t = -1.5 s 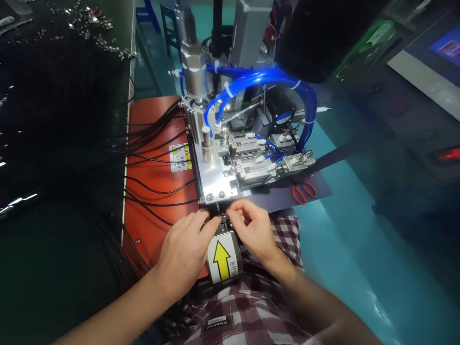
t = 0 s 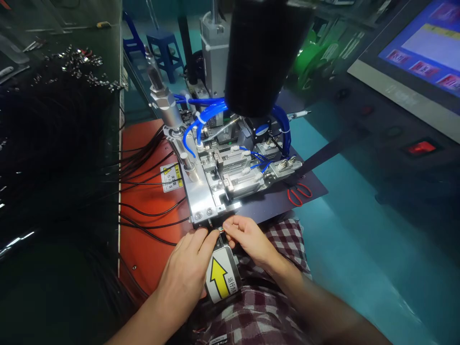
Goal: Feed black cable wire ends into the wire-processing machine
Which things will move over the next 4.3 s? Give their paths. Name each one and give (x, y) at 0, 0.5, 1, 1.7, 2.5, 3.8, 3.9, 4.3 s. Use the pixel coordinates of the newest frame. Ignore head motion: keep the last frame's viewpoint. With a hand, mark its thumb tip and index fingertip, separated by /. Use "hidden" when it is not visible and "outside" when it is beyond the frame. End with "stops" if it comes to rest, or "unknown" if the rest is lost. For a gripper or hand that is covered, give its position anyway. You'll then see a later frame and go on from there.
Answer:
black cable with stripped wire ends: (217, 232) (214, 232) (212, 233) (196, 242) hidden hidden hidden hidden
black cable with stripped wire ends: hidden hidden hidden hidden (184, 294) (214, 248) (213, 250) (218, 250)
left hand: (201, 256)/(218, 232) (204, 247)/(218, 233) (197, 250)/(212, 236) (176, 274)/(189, 246) (175, 294)/(184, 306) (220, 252)/(221, 266) (219, 250)/(221, 261) (226, 251)/(228, 251)
right hand: (222, 222)/(226, 233) (222, 222)/(228, 234) (222, 222)/(228, 234) (238, 218)/(237, 230) (247, 219)/(251, 234) (224, 243)/(227, 247) (222, 244)/(226, 248) (223, 251)/(228, 259)

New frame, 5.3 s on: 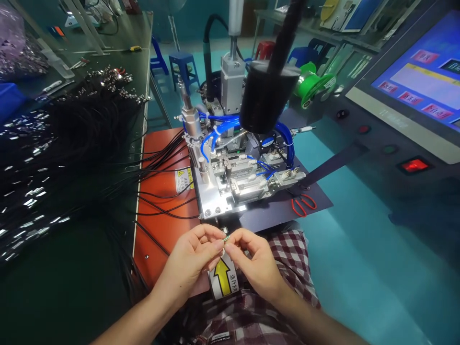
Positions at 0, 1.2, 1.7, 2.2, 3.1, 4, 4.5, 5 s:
left hand: (228, 240)/(225, 239) (228, 249)/(226, 252) (227, 250)/(228, 252) (226, 243)/(223, 253) (226, 242)/(222, 251) (226, 242)/(223, 250) (224, 243)/(223, 251) (224, 246)/(225, 250)

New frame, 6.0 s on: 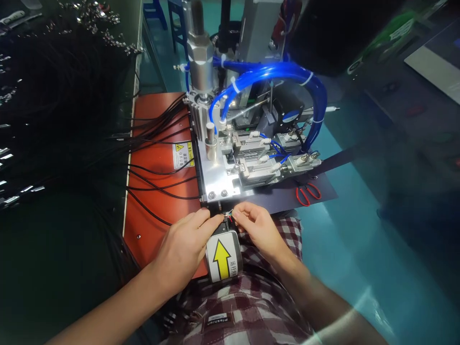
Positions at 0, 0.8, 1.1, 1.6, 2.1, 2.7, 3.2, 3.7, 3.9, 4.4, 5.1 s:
black cable with stripped wire ends: (223, 217) (224, 216) (223, 216) (224, 215) (224, 216) (224, 215) (224, 216) (224, 216) (224, 215) (224, 215) (226, 240)
left hand: (213, 227)/(225, 218) (212, 228)/(224, 219) (212, 228)/(224, 218) (213, 227)/(224, 217) (213, 226)/(224, 216) (211, 227)/(224, 217) (213, 228)/(224, 216) (212, 226)/(225, 216) (211, 226)/(225, 216) (212, 227)/(224, 217) (233, 242)/(236, 248)
right hand: (231, 211)/(237, 221) (233, 211)/(235, 218) (235, 211)/(236, 218) (231, 210)/(236, 220) (231, 209)/(237, 221) (234, 211)/(235, 219) (239, 211)/(237, 216) (233, 212)/(235, 219) (234, 212)/(235, 219) (231, 211)/(235, 220) (237, 236)/(237, 242)

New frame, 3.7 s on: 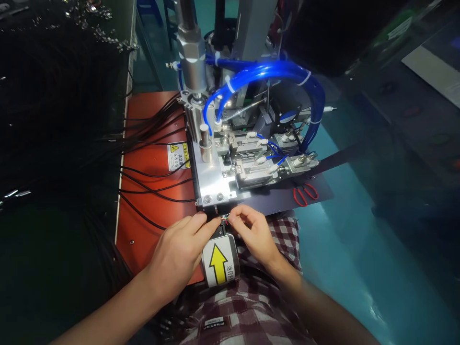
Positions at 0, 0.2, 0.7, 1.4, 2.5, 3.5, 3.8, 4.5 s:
black cable with stripped wire ends: (221, 219) (220, 219) (220, 219) (222, 246) stops
left hand: (208, 231)/(221, 220) (207, 231)/(221, 220) (208, 231)/(220, 220) (229, 249)/(232, 254) (225, 244)/(219, 251) (225, 241)/(220, 248) stops
right hand: (230, 215)/(231, 223) (230, 215)/(232, 223) (227, 215)/(232, 224) (233, 241)/(233, 248) (226, 248)/(229, 252) stops

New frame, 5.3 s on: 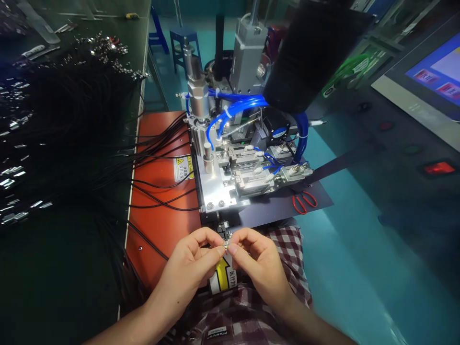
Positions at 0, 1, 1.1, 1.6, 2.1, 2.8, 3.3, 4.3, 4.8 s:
black cable with stripped wire ends: (222, 246) (220, 244) (221, 245) (220, 243) (223, 243) (221, 239) (221, 226) stops
left hand: (227, 244)/(222, 251) (226, 240)/(222, 249) (227, 240)/(221, 250) (225, 240)/(222, 249) (229, 243)/(226, 245) (226, 242)/(226, 238) (210, 236)/(223, 228) stops
right hand: (228, 244)/(232, 250) (229, 246)/(231, 247) (228, 246)/(232, 249) (226, 245)/(226, 244) (230, 240)/(234, 250) (234, 233)/(236, 241) (230, 222)/(232, 227) stops

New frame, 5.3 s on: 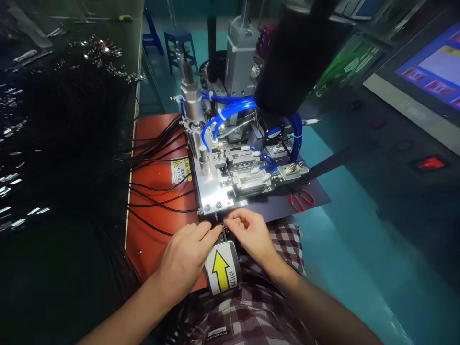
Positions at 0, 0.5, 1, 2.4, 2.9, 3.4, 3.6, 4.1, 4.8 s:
black cable with stripped wire ends: (218, 226) (219, 225) (219, 226) (220, 225) (221, 225) (200, 234) (200, 234) hidden hidden
left hand: (210, 235)/(221, 227) (209, 234)/(218, 228) (209, 236)/(218, 229) (206, 242)/(222, 226) (211, 240)/(224, 226) (179, 267)/(197, 239) (181, 265)/(199, 237) (179, 238)/(192, 220) (179, 259)/(184, 263)
right hand: (225, 219)/(227, 226) (229, 217)/(233, 227) (235, 226)/(235, 235) (227, 216)/(231, 228) (227, 215)/(232, 228) (229, 216)/(230, 228) (242, 210)/(235, 225) (252, 218)/(249, 232) (249, 237)/(238, 253)

